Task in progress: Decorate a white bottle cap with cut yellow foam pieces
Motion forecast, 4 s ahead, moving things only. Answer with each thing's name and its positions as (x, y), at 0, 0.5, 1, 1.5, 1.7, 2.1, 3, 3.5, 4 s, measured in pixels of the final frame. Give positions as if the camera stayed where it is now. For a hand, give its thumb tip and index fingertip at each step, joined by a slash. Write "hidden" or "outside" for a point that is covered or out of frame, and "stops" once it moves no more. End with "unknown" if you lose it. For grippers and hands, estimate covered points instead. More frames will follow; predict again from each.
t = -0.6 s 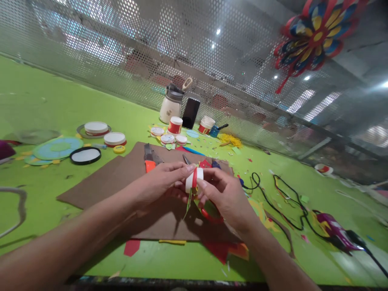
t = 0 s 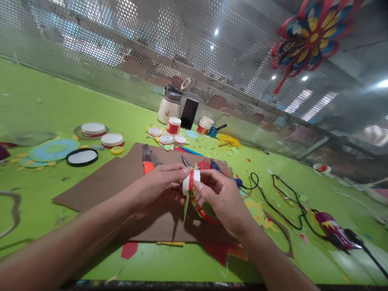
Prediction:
left hand: (195, 170)/(196, 181) (195, 173)/(199, 179) (194, 171)/(202, 178) (194, 168)/(201, 180) (193, 166)/(201, 179) (193, 167)/(203, 178) (194, 169)/(202, 180) (197, 174)/(206, 176) (201, 173)/(210, 178)
right hand: (192, 183)/(193, 178) (193, 182)/(193, 178) (192, 182)/(193, 178) (194, 178)/(194, 178) (197, 175)/(193, 179) (195, 177)/(196, 178) (191, 185)/(194, 180) (198, 181)/(196, 172) (197, 183)/(197, 172)

